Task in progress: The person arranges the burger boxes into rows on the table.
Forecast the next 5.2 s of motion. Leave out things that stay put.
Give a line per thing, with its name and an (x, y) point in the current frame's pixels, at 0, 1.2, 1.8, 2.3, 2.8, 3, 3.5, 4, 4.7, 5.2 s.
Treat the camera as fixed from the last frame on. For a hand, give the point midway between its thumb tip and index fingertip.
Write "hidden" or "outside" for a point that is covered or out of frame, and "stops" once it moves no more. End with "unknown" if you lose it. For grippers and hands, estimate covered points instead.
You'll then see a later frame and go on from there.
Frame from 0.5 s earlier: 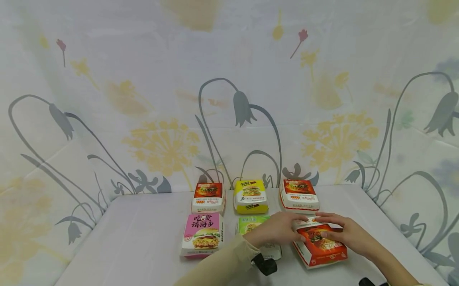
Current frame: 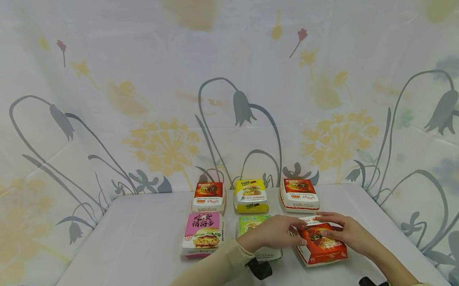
red and white burger box: (321, 243) (318, 239) (318, 239) (319, 239) (320, 238) (321, 238) (322, 238) (320, 238) (313, 235) (315, 235)
right hand: (319, 224) (329, 223) (329, 223) (333, 226) (334, 225) (334, 225) (334, 223) (327, 223) stops

